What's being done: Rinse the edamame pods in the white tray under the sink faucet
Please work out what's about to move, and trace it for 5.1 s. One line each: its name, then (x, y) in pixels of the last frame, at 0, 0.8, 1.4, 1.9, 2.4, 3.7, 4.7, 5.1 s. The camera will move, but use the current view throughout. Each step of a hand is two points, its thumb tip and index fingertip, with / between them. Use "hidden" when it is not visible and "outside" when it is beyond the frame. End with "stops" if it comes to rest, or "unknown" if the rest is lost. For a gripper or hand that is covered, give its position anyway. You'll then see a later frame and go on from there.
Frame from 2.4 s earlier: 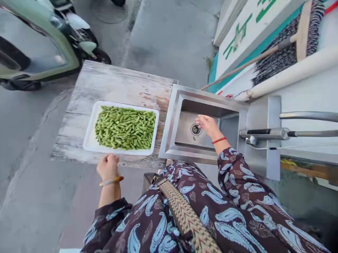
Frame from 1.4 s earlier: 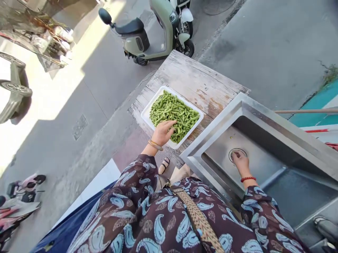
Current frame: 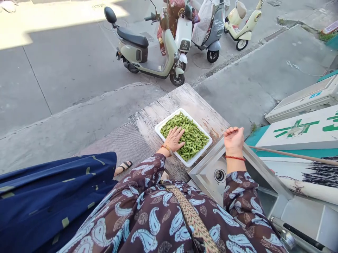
left hand: (184, 143)/(184, 130) (177, 134)/(178, 124) (169, 127)/(171, 120) (173, 130)/(175, 118) (184, 134)/(190, 126) (197, 142)/(197, 142) (176, 130)/(177, 128) (179, 120)/(180, 119)
right hand: (233, 126)/(224, 129) (192, 131)/(191, 123) (178, 122)/(179, 115) (197, 131)/(198, 125) (200, 138)/(196, 134) (203, 146)/(199, 145) (198, 130)/(196, 132) (218, 139)/(214, 139)

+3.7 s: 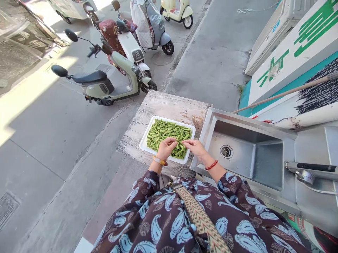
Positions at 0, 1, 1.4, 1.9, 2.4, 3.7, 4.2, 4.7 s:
left hand: (177, 142)/(178, 142) (157, 141)/(158, 139) (156, 130)/(157, 129) (157, 130)/(159, 131) (159, 129)/(160, 130) (187, 133)/(191, 129) (159, 148)/(150, 134) (151, 147)/(151, 135)
right hand: (184, 143)/(182, 143) (178, 129)/(178, 131) (194, 128)/(193, 130) (205, 137)/(207, 130) (197, 143)/(198, 136) unknown

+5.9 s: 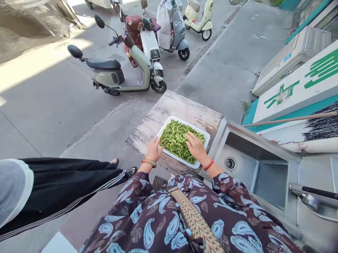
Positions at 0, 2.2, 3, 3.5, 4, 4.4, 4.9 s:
white tray of edamame pods: (183, 141) (113, 137) hidden hidden hidden hidden hidden
left hand: (164, 147)/(163, 137) (140, 153)/(140, 155) (313, 237)/(321, 204) unknown
right hand: (189, 143)/(186, 136) (212, 153)/(208, 151) (304, 216)/(319, 201) unknown

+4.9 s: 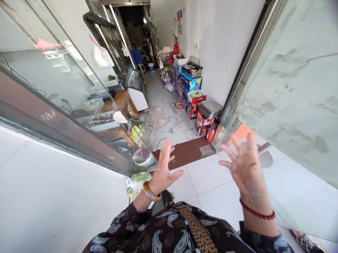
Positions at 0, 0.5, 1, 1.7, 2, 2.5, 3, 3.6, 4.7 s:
left hand: (183, 172)/(169, 143) (169, 128)/(172, 121) (166, 91)/(159, 83) (161, 73)/(157, 65) (160, 69)/(158, 63) (153, 64)/(152, 60) (147, 56)/(147, 55) (142, 51)/(143, 51) (140, 50)/(138, 46)

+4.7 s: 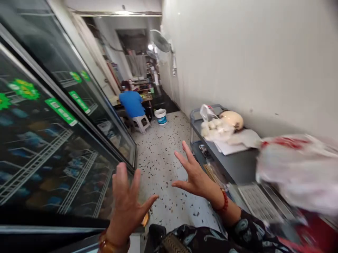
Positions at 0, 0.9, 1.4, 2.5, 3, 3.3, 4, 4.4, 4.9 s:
left hand: (154, 193)/(138, 173) (149, 108)/(148, 101) (153, 98)/(153, 93) (160, 83)/(158, 79) (159, 82)/(159, 81) (158, 80)/(157, 77) (154, 79)/(153, 78) (151, 79)/(150, 76) (148, 80)/(146, 78)
right hand: (170, 189)/(173, 155) (153, 103)/(154, 95) (156, 91)/(157, 93) (161, 80)/(160, 78) (160, 79)/(160, 80) (160, 77)/(159, 77) (154, 77)/(154, 77) (154, 76)/(154, 77) (148, 78)/(147, 77)

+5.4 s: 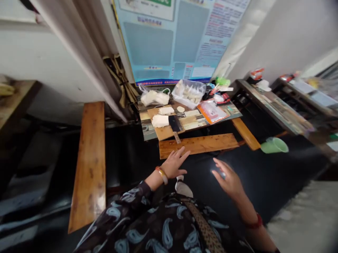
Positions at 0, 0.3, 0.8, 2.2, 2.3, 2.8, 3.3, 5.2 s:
dark-bladed cleaver: (175, 126) (175, 126) (173, 124) (178, 119) (178, 118) (173, 110) stops
large bunch of enoki mushrooms: (160, 121) (160, 121) (160, 121) (160, 117) (161, 117) (161, 118) (159, 113) (159, 96)
small bunch of enoki mushrooms: (166, 110) (166, 110) (166, 110) (166, 110) (166, 110) (164, 111) (163, 109) (159, 93)
left hand: (185, 172)/(190, 152) (174, 154)/(173, 138) (158, 132)/(156, 120) (165, 118)/(162, 111) (165, 118)/(162, 110) (163, 122)/(161, 111) (161, 115)/(156, 108) unknown
right hand: (213, 171)/(212, 159) (188, 138)/(186, 133) (174, 135)/(174, 131) (189, 127)/(187, 125) (188, 125)/(187, 124) (168, 111)/(164, 104) (166, 107)/(163, 105) (159, 96)/(158, 93)

